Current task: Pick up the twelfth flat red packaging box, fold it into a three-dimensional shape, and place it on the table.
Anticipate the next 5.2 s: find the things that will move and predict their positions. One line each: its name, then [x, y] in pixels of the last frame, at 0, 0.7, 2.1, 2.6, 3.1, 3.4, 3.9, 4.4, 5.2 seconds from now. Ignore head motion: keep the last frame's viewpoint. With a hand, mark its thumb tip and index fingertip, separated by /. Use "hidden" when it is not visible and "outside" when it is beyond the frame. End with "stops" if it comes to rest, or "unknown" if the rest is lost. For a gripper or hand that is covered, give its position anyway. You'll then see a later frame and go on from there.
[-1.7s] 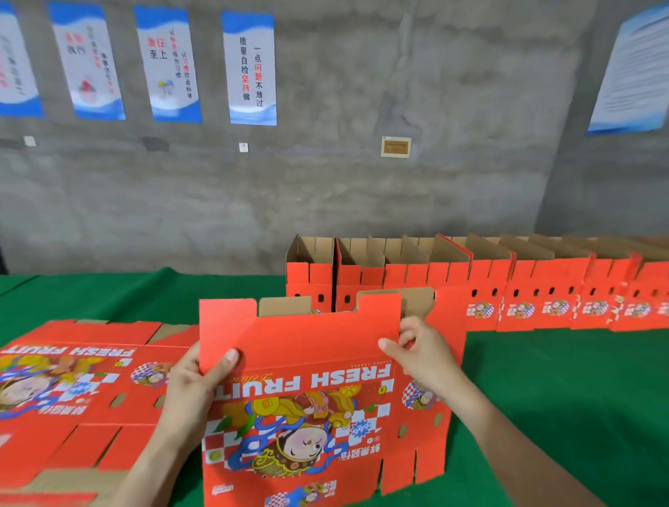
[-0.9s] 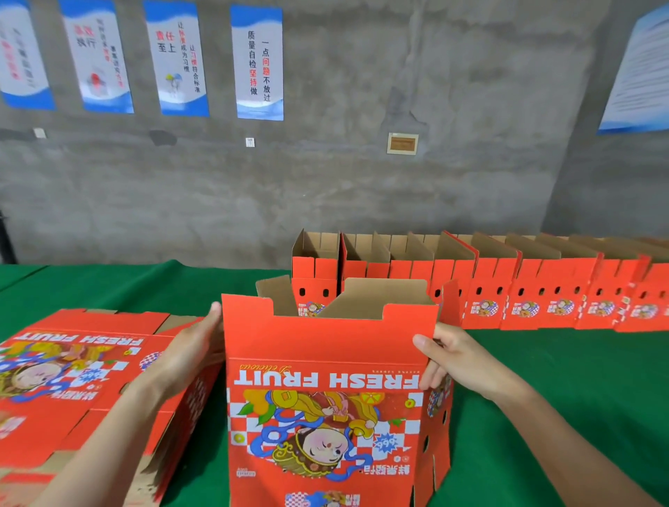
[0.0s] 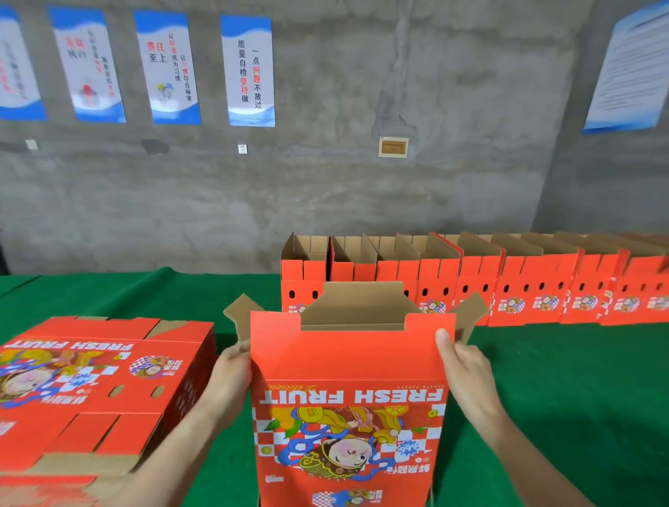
red fruit packaging box: [350, 402] [348, 417] [351, 414] [351, 424] [353, 439] [353, 445] [354, 448] [352, 440] [344, 336]
left hand: [259, 356]/[281, 353] [276, 369]/[253, 322] [282, 352]/[299, 309] [275, 348]/[301, 336] [314, 377]/[301, 344] [313, 381]/[302, 358] [296, 346]/[282, 325] [269, 346]/[267, 367] [264, 365]/[258, 334]
right hand: [440, 333]/[446, 377] [414, 357]/[440, 312] [404, 343]/[397, 302] [396, 342]/[391, 341] [374, 366]/[372, 341] [371, 372]/[374, 341] [373, 366]/[378, 342] [418, 374]/[430, 399] [383, 401]/[382, 351]

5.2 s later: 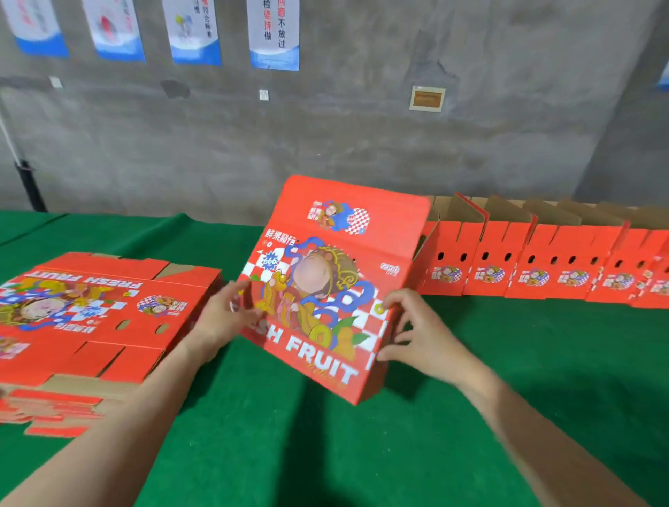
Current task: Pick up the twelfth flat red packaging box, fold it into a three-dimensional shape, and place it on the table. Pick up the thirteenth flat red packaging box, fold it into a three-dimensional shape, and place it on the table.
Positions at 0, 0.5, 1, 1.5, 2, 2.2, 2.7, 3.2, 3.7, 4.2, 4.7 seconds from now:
red fruit packaging box: [334, 287] [301, 320] [271, 311] [241, 272] [245, 235] [262, 231] [287, 235] [301, 233] [305, 222] stops
red fruit packaging box: [94, 317] [94, 317] [94, 317] [94, 317] [94, 317] [94, 317] [94, 317] [94, 317] [69, 323] [191, 322] [308, 332]
left hand: [260, 312]/[255, 282] [293, 288]/[276, 276] [254, 316]/[251, 282] [203, 276]/[200, 265] [202, 291]/[196, 285] [195, 292]/[193, 291] [202, 291]/[196, 284] [208, 292]/[192, 286] [151, 321]/[139, 301] [201, 341]/[204, 320] [218, 250]/[220, 256]
right hand: [376, 359]/[380, 309] [313, 381]/[282, 363] [308, 396]/[286, 363] [273, 342]/[250, 306] [263, 286]/[247, 254] [276, 271]/[259, 245] [297, 271]/[282, 245] [304, 278]/[297, 251] [210, 312]/[211, 325] [301, 303]/[295, 310] [438, 301]/[431, 310]

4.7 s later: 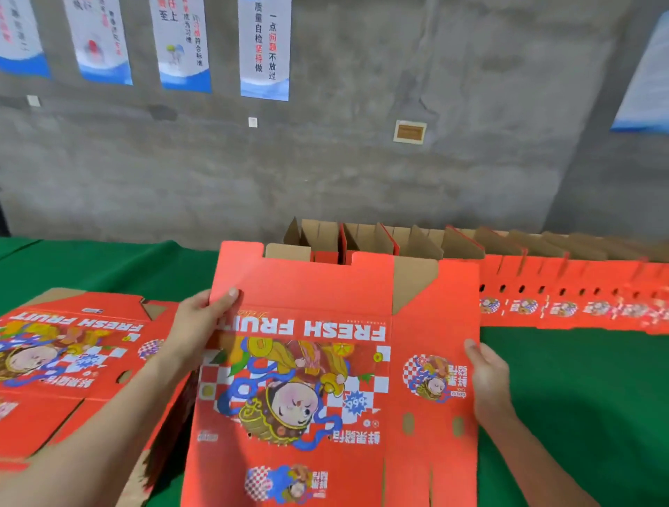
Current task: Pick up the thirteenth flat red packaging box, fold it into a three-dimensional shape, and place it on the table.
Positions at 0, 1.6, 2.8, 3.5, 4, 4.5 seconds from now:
red fruit packaging box: [334, 382] [383, 426] [383, 425] [377, 423] [377, 432] [373, 432]
left hand: [237, 294]/[238, 300] [267, 349]/[276, 348] [347, 371]/[340, 289] [320, 361]/[336, 307] [319, 345]/[335, 348] [344, 376]/[337, 315]
right hand: [462, 344]/[455, 353] [487, 347]/[482, 376] [446, 387]/[403, 316] [464, 340]/[471, 289] [449, 343]/[447, 351] [415, 370]/[417, 325]

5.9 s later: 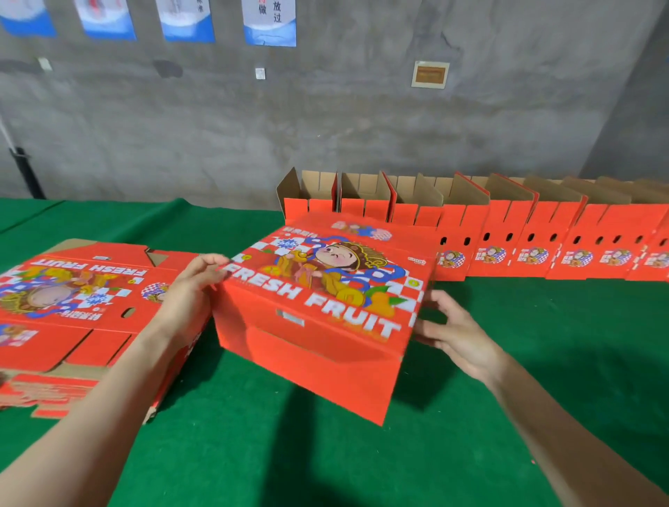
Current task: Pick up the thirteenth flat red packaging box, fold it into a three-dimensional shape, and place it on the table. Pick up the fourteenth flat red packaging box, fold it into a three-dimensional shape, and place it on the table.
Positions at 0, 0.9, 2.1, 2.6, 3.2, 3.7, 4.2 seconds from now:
red fruit packaging box: [326, 303] [402, 315] [488, 282] [490, 276] stops
red fruit packaging box: [84, 303] [84, 303] [84, 303] [84, 303] outside outside outside
left hand: [226, 274]/[228, 262] [383, 305]/[390, 287] [435, 277]/[440, 280] [357, 271]/[362, 269] [96, 333]/[93, 310] [115, 321]/[122, 315] [243, 186]/[239, 155]
right hand: [406, 326]/[408, 303] [393, 393]/[379, 352] [489, 326]/[489, 303] [402, 278]/[405, 270] [202, 346]/[222, 339] [199, 311]/[200, 315] [225, 264]/[222, 232]

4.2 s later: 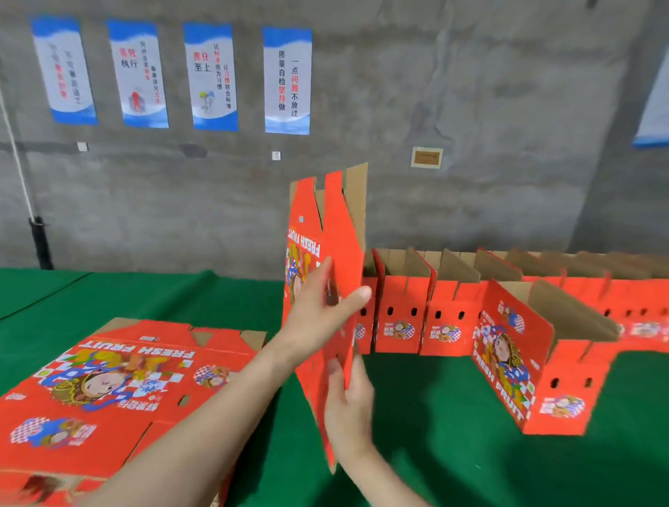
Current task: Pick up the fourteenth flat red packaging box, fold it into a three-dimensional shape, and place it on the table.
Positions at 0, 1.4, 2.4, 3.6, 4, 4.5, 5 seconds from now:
red fruit packaging box: [324, 308] [405, 414] [459, 461] [458, 459] [458, 461] [442, 468] [445, 475]
left hand: [371, 289]/[358, 258] [270, 319]/[307, 341] [330, 370]/[314, 356] [362, 381]/[370, 326] [357, 370]/[375, 345] [374, 394]/[354, 353] [376, 404]/[355, 352]
right hand: [333, 358]/[334, 327] [451, 323]/[447, 335] [499, 386]/[500, 406] [494, 405]/[467, 338] [488, 390]/[482, 382] [450, 395]/[460, 355] [448, 402]/[462, 358]

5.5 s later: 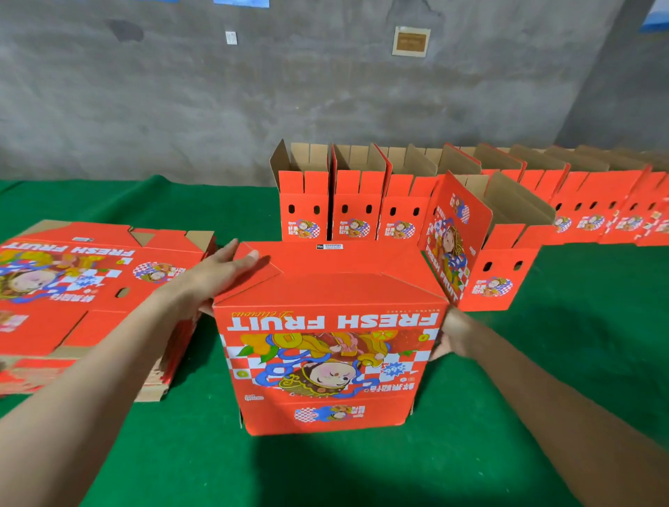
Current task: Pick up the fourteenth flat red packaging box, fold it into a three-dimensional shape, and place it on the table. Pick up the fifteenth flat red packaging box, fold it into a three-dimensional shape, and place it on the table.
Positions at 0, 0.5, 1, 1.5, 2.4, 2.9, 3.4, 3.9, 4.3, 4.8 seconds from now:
red fruit packaging box: [487, 240] [487, 240] [487, 240] [487, 240] [525, 229] [610, 235] [637, 223] stops
red fruit packaging box: [329, 335] [331, 282] [395, 248] [459, 247] [462, 233] [528, 239] [553, 235] [552, 234] [567, 227] [555, 207]
left hand: [260, 251]/[246, 242] [229, 217]/[221, 218] [296, 275]/[298, 246] [395, 261]/[381, 243] [430, 232]/[438, 233] [507, 228]/[508, 236] [532, 224]/[531, 231] [521, 226]/[504, 217] [382, 231]/[380, 227] [282, 259]/[275, 249]
right hand: [413, 300]/[407, 324] [424, 278]/[420, 258] [434, 314]/[458, 292] [447, 303]/[450, 291] [474, 268]/[494, 260] [547, 270]/[566, 262] [577, 270]/[590, 267] [504, 279]/[500, 244] [518, 265]/[515, 239] [377, 218]/[372, 207]

